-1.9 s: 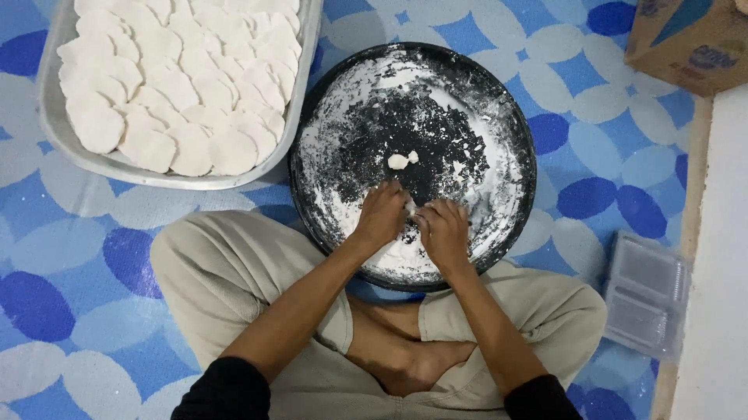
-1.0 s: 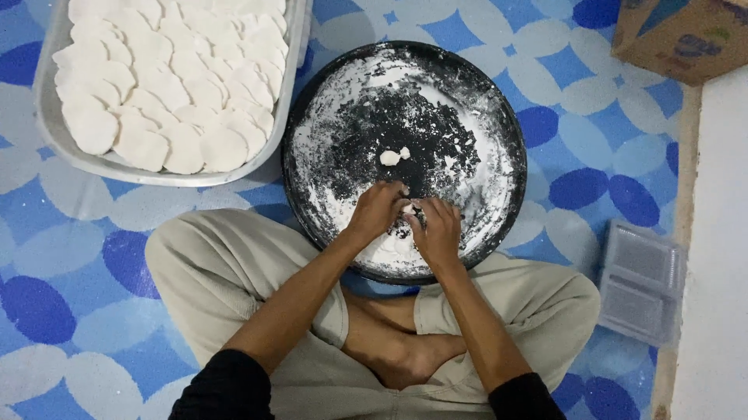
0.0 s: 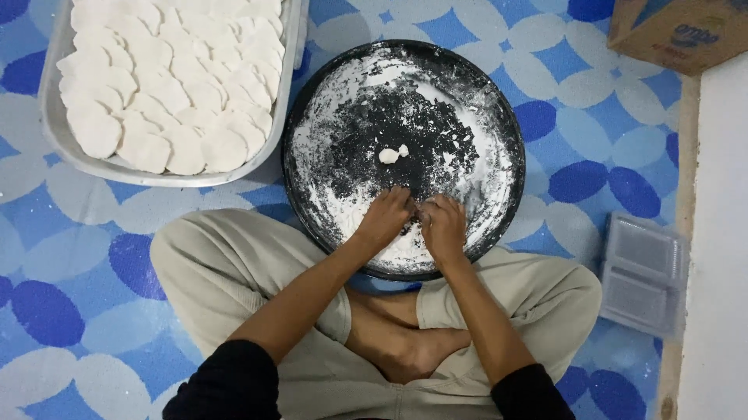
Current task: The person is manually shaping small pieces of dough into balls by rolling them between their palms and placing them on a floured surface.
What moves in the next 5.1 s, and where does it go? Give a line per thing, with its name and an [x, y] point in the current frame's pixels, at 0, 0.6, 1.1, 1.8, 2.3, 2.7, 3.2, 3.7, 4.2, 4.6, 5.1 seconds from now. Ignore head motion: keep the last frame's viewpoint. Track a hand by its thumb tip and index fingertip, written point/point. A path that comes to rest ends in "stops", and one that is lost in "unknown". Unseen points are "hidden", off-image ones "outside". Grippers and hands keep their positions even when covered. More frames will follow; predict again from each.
small white dough piece: [417, 208] [419, 209] [413, 204] [408, 205] [406, 202] [409, 199] [416, 199] [415, 203] [410, 195] [420, 193] [415, 189]
left hand: [404, 209]/[407, 204] [408, 222]/[414, 205] [407, 202]/[403, 200] [395, 192]/[394, 185] [399, 193]/[396, 195] [402, 208]/[402, 199] [407, 208]/[409, 200] [405, 206]/[408, 203] [408, 199]/[407, 189] [410, 198]/[413, 202] [415, 193]/[418, 202]
right hand: [421, 202]/[422, 211] [424, 211]/[423, 208] [417, 202]/[418, 203] [424, 202]/[419, 198] [405, 208]/[413, 200] [414, 201]/[414, 202] [418, 207]/[420, 200] [420, 211]/[418, 205] [420, 209]/[423, 198] [416, 205]/[426, 190] [413, 201]/[414, 187]

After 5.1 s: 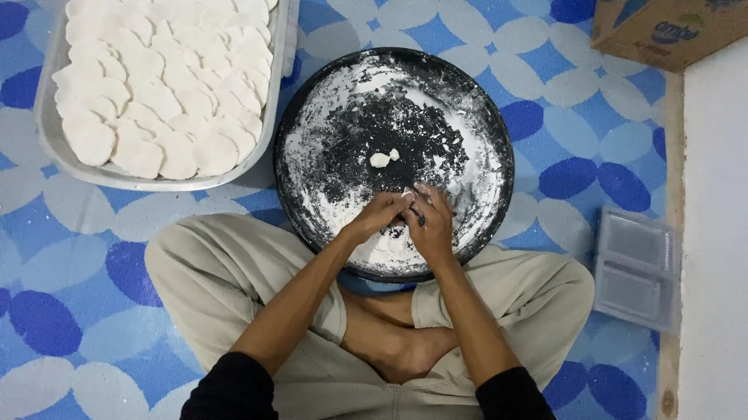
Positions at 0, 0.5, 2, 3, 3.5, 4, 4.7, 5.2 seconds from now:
small white dough piece: [409, 194] [416, 198] [412, 207] [420, 211] [419, 215] [419, 211] stops
left hand: [410, 198]/[414, 206] [410, 197]/[416, 203] [414, 216]/[419, 198] [413, 220]/[424, 207] [413, 223]/[424, 206] [413, 223]/[423, 205] [403, 215]/[415, 195] [411, 216]/[421, 204]
right hand: [407, 205]/[408, 192] [416, 202]/[413, 192] [423, 210]/[418, 210] [417, 215]/[422, 213] [424, 214]/[409, 212] [418, 213]/[410, 212] [415, 214]/[414, 207] [421, 210]/[408, 218]

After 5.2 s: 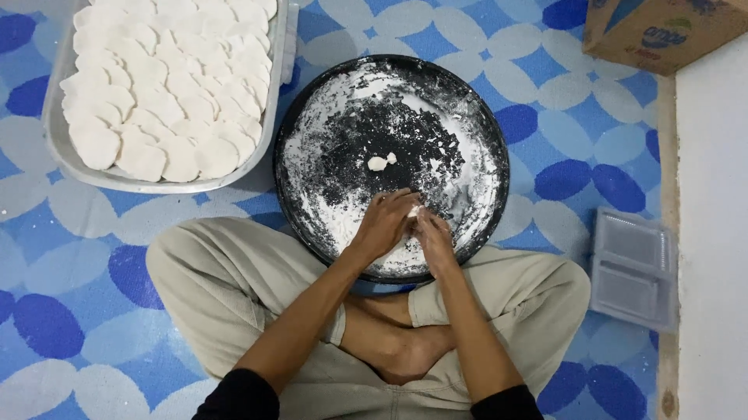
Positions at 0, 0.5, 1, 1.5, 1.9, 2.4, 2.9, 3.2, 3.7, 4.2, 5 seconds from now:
right hand: [420, 211]/[408, 219] [416, 212]/[403, 217] [421, 209]/[407, 218] [425, 212]/[417, 212] [417, 215]/[416, 212] [416, 212]/[403, 216] [417, 209]/[405, 218] [413, 210]/[406, 233] [408, 214]/[406, 232] [407, 213]/[398, 228] [401, 216]/[409, 238]

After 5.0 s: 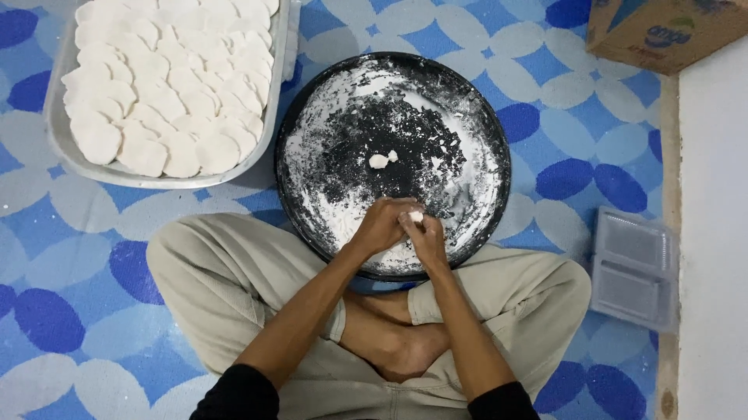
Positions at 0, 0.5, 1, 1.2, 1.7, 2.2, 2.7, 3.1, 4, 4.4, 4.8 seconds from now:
small white dough piece: [416, 216] [415, 211] [415, 213] [413, 210] [418, 212] [416, 210] [405, 197] [412, 207] [410, 202] stops
left hand: [411, 220]/[423, 215] [415, 222]/[421, 210] [406, 219]/[414, 207] [413, 225]/[420, 207] [412, 221]/[422, 181] [412, 217]/[419, 207] [411, 200]/[415, 196] [404, 197]/[415, 208] [409, 204]/[415, 219] [411, 209]/[404, 218] [410, 204]/[404, 222]
right hand: [402, 214]/[410, 237] [424, 211]/[408, 228] [413, 211]/[408, 223] [419, 209]/[407, 225] [413, 208]/[415, 235] [421, 211]/[416, 216] [404, 219]/[411, 189] [417, 212]/[412, 197] [410, 213]/[408, 197] stops

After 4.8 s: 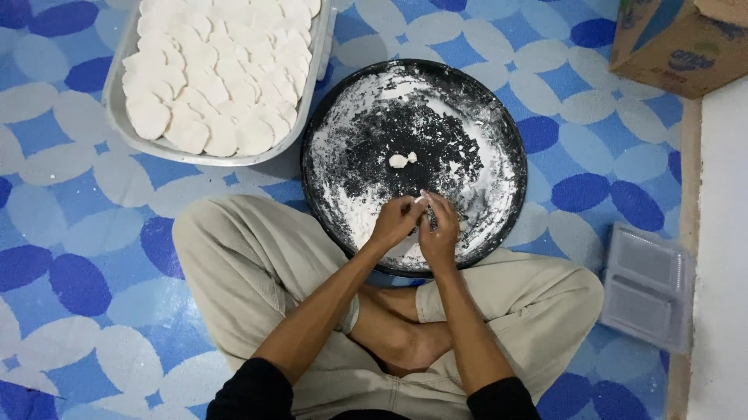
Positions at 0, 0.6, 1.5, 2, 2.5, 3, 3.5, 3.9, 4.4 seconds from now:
left hand: [425, 203]/[417, 220] [411, 202]/[405, 205] [404, 220]/[411, 212] [411, 215]/[410, 212] [414, 211]/[412, 210] [416, 211]/[414, 208] [415, 220]/[418, 213] [417, 208]/[413, 211] [411, 206]/[415, 199]
right hand: [426, 214]/[421, 193] [422, 216]/[431, 199] [419, 210]/[421, 214] [422, 213]/[428, 205] [423, 213]/[424, 210] [424, 219]/[427, 203] [429, 211]/[428, 210] [423, 219]/[424, 208] [426, 198]/[422, 198]

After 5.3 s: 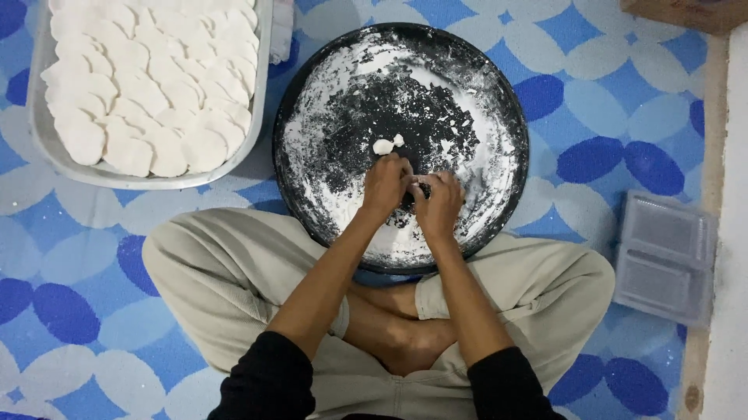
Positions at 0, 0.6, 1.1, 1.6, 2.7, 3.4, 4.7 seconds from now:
small white dough piece: [415, 180] [417, 187] [415, 186] [414, 186] [409, 186] [411, 184] [402, 199]
left hand: [410, 177]/[407, 178] [408, 191]/[405, 188] [410, 188]/[409, 187] [407, 189]/[410, 185] [402, 193]/[405, 189] [397, 196]/[408, 182] [408, 202]/[411, 212]
right hand: [417, 190]/[419, 183] [417, 191]/[418, 189] [418, 192]/[417, 189] [418, 191]/[419, 182] [400, 196]/[413, 186] [419, 188]/[416, 186] [400, 209]/[400, 194]

